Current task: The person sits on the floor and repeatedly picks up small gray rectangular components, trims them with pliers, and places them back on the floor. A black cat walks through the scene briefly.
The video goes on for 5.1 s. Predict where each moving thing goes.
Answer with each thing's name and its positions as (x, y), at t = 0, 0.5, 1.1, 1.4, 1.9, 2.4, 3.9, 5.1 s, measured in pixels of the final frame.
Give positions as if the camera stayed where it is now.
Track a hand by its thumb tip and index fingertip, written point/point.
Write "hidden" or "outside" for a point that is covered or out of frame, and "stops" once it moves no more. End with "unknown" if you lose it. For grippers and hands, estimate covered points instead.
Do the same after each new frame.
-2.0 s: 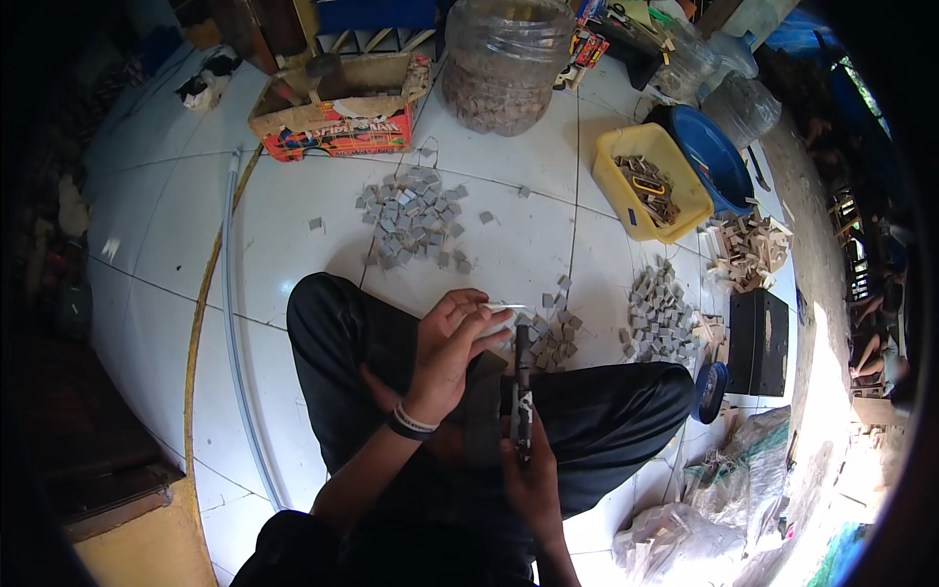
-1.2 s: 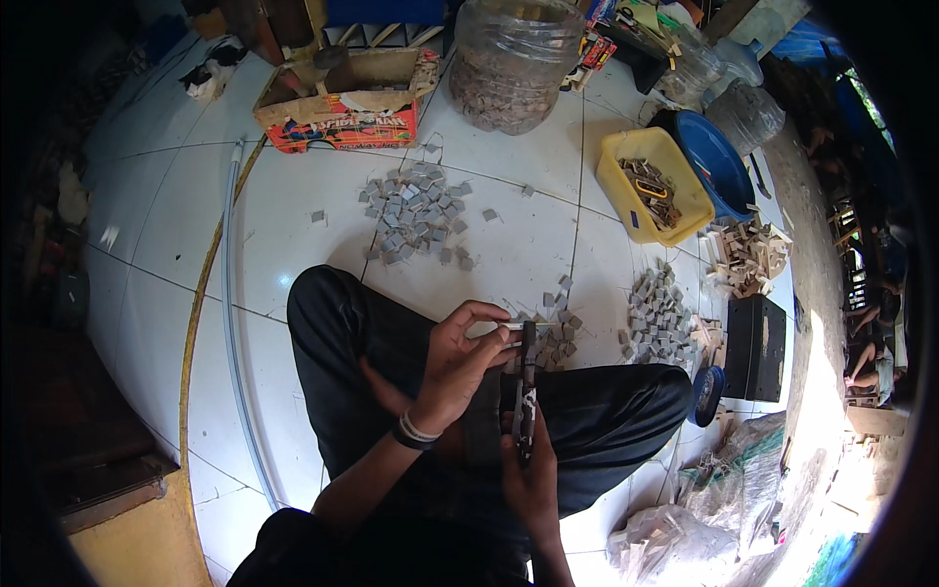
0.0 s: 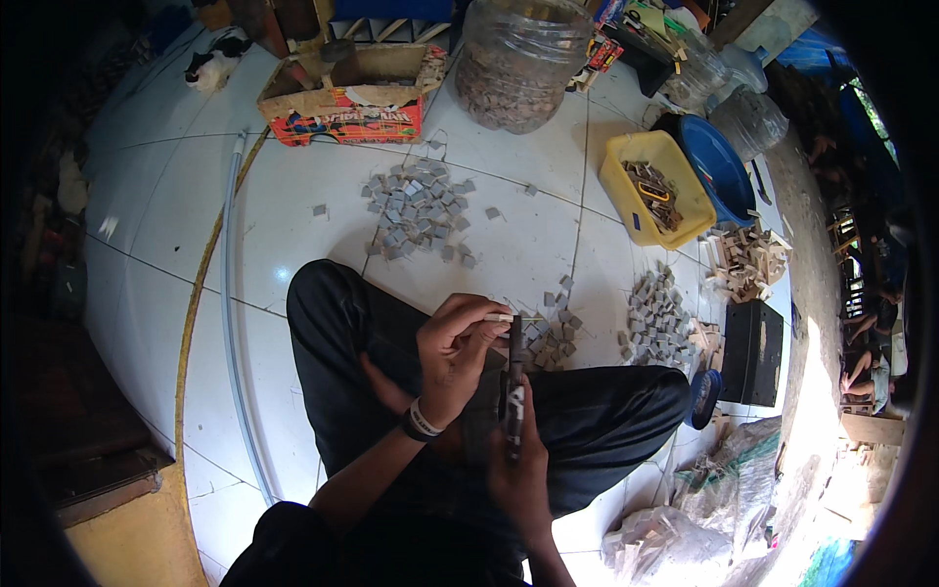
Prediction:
pliers with worn white handles: (515, 386) (519, 381) (517, 390) (514, 395) (511, 405) (518, 401) (519, 403) (503, 398)
small gray rectangular component: (499, 317) (465, 301) (472, 308) (468, 313) (481, 316) (493, 322) (466, 298) (489, 328)
left hand: (500, 323)/(505, 306) (473, 304)/(472, 304) (481, 309)/(478, 316) (501, 320)/(508, 303) (496, 324)/(509, 321) (489, 325)/(500, 316) (469, 302)/(477, 295) (488, 331)/(487, 315)
right hand: (498, 435)/(523, 383) (504, 427)/(531, 375) (507, 432)/(530, 380) (505, 432)/(527, 379) (506, 456)/(496, 417) (506, 454)/(520, 405) (502, 445)/(515, 413) (495, 444)/(519, 388)

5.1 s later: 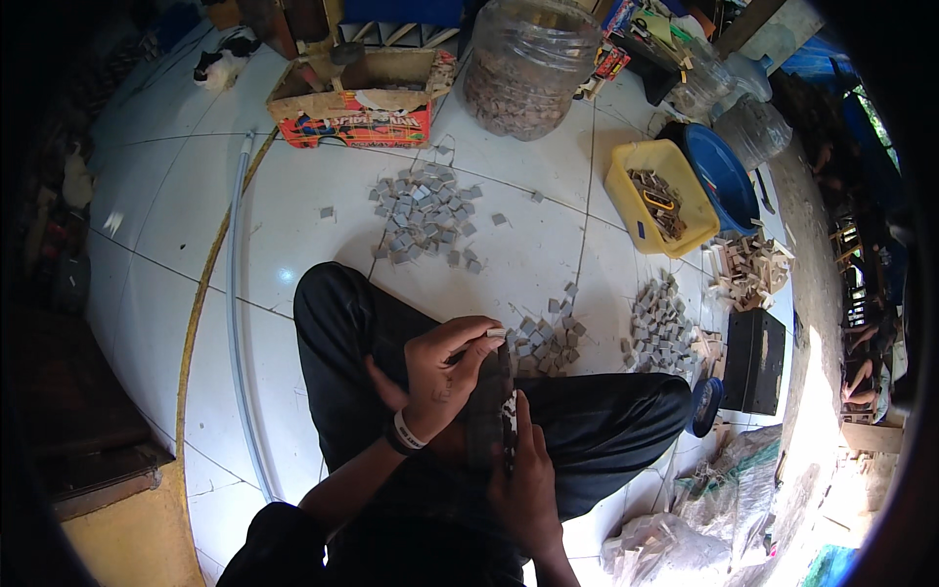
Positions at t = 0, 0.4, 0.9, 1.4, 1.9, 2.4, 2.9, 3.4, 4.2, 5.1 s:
pliers with worn white handles: (508, 402) (554, 401) (560, 408) (525, 400) (523, 401) (523, 403) (523, 399) (499, 399) (498, 401) (514, 404)
small gray rectangular component: (496, 333) (461, 298) (427, 265) stops
small gray rectangular component: hidden hidden hidden (490, 321) (495, 337) (497, 339) (497, 334) (482, 336) (477, 336) (468, 323)
left hand: (494, 336)/(494, 320) (450, 279)/(453, 283) (512, 331)/(511, 312) (487, 321)/(492, 307) (490, 344)/(495, 327) (489, 345)/(497, 330) (489, 342)/(499, 324) (487, 342)/(489, 320) (478, 341)/(480, 323) (476, 331)/(480, 318)
right hand: (498, 448)/(523, 393) (530, 438)/(540, 410) (537, 442)/(547, 416) (513, 445)/(533, 397) (505, 447)/(529, 400) (504, 447)/(530, 400) (505, 444)/(532, 395) (486, 445)/(511, 391) (503, 444)/(517, 382) (505, 442)/(526, 387)

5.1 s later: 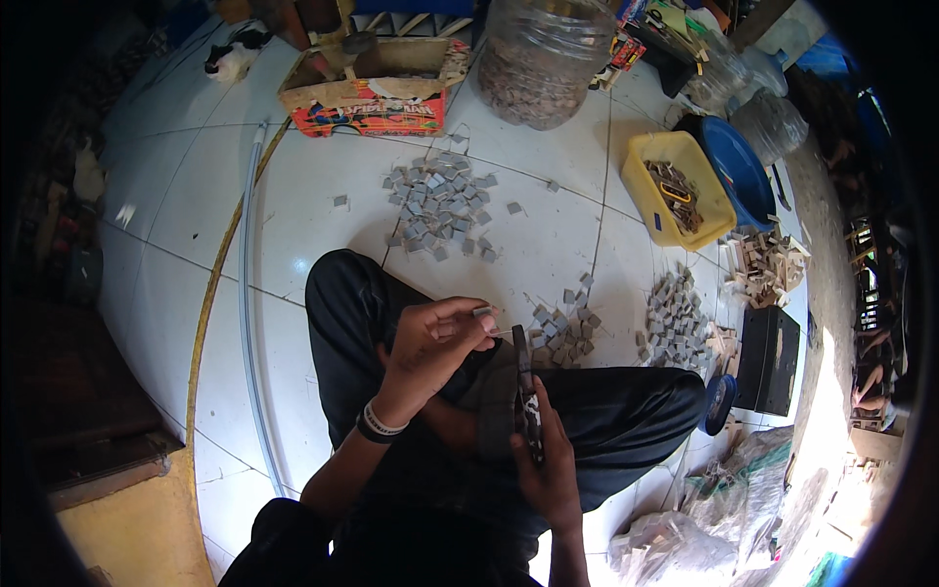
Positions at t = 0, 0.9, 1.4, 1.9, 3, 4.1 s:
pliers with worn white handles: (527, 395) (519, 408) (525, 411) (523, 419) (529, 443) (534, 432)
small gray rectangular component: (481, 311) (488, 314) (504, 333) (508, 345) (507, 229) (507, 229)
left hand: (489, 320)/(493, 307) (494, 321)/(503, 316) (507, 343)/(516, 330) (515, 363)/(523, 343) (542, 309)/(548, 291) (539, 325)/(538, 313)
right hand: (516, 434)/(539, 378) (518, 457)/(514, 413) (523, 462)/(524, 409) (503, 469)/(482, 453) (510, 473)/(502, 458) (513, 464)/(502, 449)

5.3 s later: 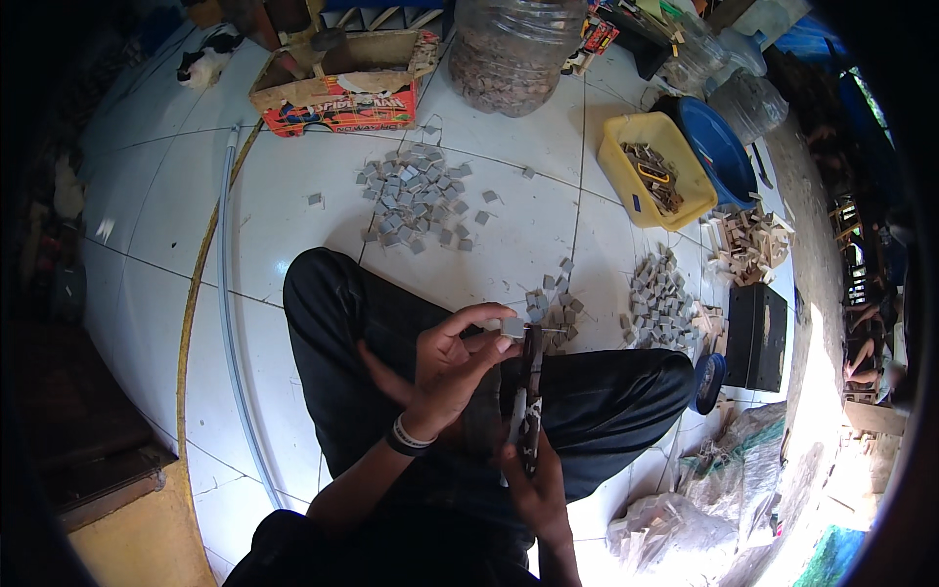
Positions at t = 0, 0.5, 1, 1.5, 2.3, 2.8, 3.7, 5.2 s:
pliers with worn white handles: (528, 399) (514, 395) (512, 397) (513, 396) (510, 398) (518, 406) (527, 415) (512, 418)
small gray rectangular component: (512, 327) (491, 326) (487, 329) (486, 326) (478, 334) (482, 350) (485, 362) (474, 354)
left hand: (504, 343)/(508, 311) (485, 338)/(486, 311) (484, 341)/(481, 311) (489, 336)/(496, 316) (479, 339)/(490, 323) (482, 352)/(497, 336) (487, 369)/(499, 345) (473, 357)/(482, 336)
right hand: (501, 447)/(502, 424) (492, 433)/(497, 413) (489, 438)/(498, 404) (497, 433)/(518, 392) (502, 431)/(531, 375) (514, 432)/(526, 377) (510, 434)/(522, 386) (491, 467)/(513, 407)

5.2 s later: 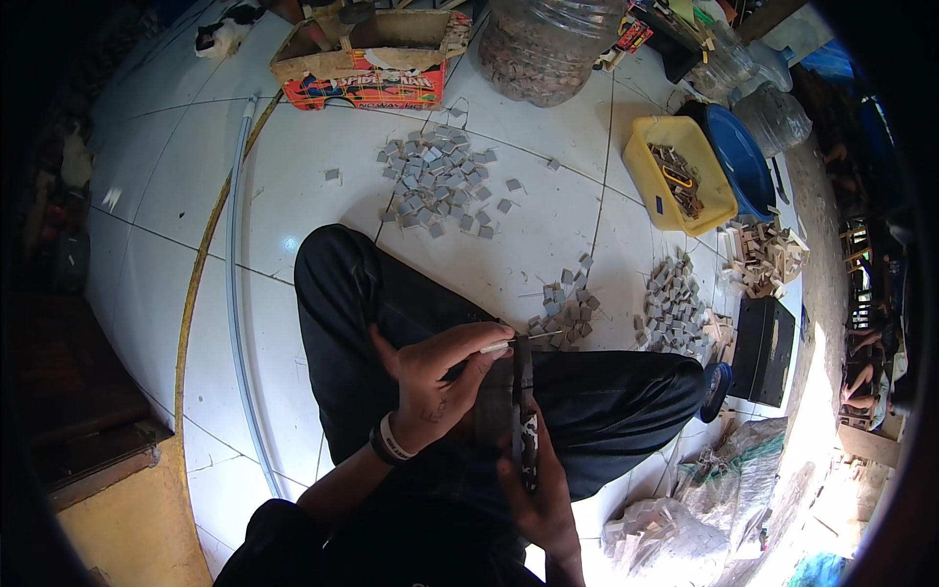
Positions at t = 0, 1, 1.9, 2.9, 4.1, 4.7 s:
small gray rectangular component: (494, 346) (494, 353) (479, 311) (493, 321) (500, 313) (512, 339)
left hand: (493, 349)/(504, 327) (498, 354)/(505, 329) (486, 317)/(497, 320) (501, 327)/(508, 329) (491, 315)/(502, 303) (506, 340)/(519, 328)
right hand: (502, 463)/(528, 402) (505, 451)/(532, 391) (518, 440)/(549, 379) (524, 446)/(548, 388) (522, 455)/(526, 408) (531, 464)/(518, 415)

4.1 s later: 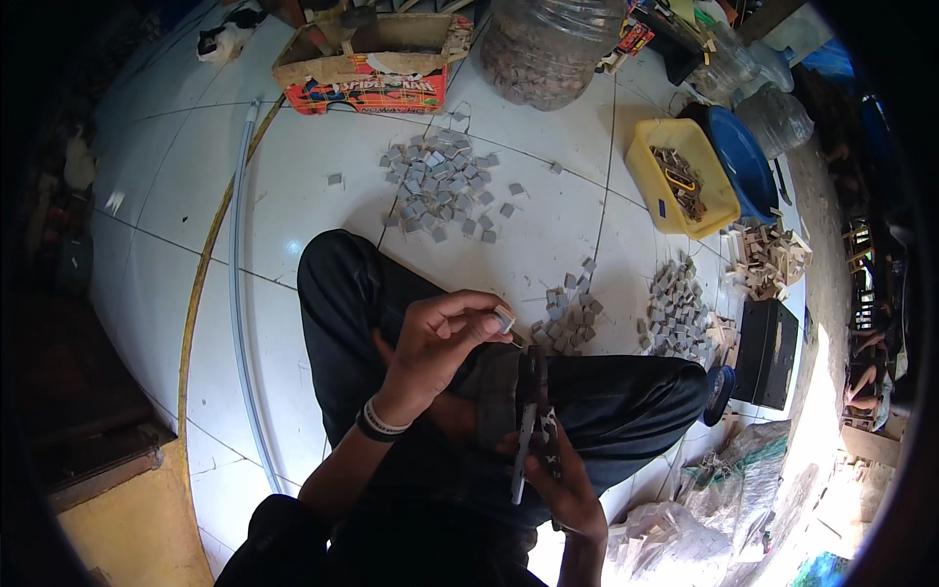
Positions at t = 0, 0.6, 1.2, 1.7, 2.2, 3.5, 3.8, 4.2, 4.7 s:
pliers with worn white handles: (536, 418) (536, 420) (528, 423) (549, 375) (519, 282) (497, 297) (529, 292) (581, 279) (629, 305)
small gray rectangular component: (503, 318) (515, 345) (522, 354) (502, 300) (472, 231) hidden hidden hidden hidden
left hand: (494, 320)/(505, 309) (509, 346)/(522, 333) (513, 359)/(522, 345) (486, 311)/(497, 291) (471, 244)/(474, 227) (476, 259)/(476, 241) (474, 251)/(476, 230) (487, 222)/(489, 209) (592, 268)/(589, 257)
right hand: (525, 460)/(529, 412) (533, 469)/(521, 420) (497, 459)/(493, 470) (524, 417)/(531, 404) (515, 326)/(535, 275) (505, 335)/(507, 281) (521, 326)/(530, 300) (569, 324)/(573, 288) (620, 335)/(642, 295)

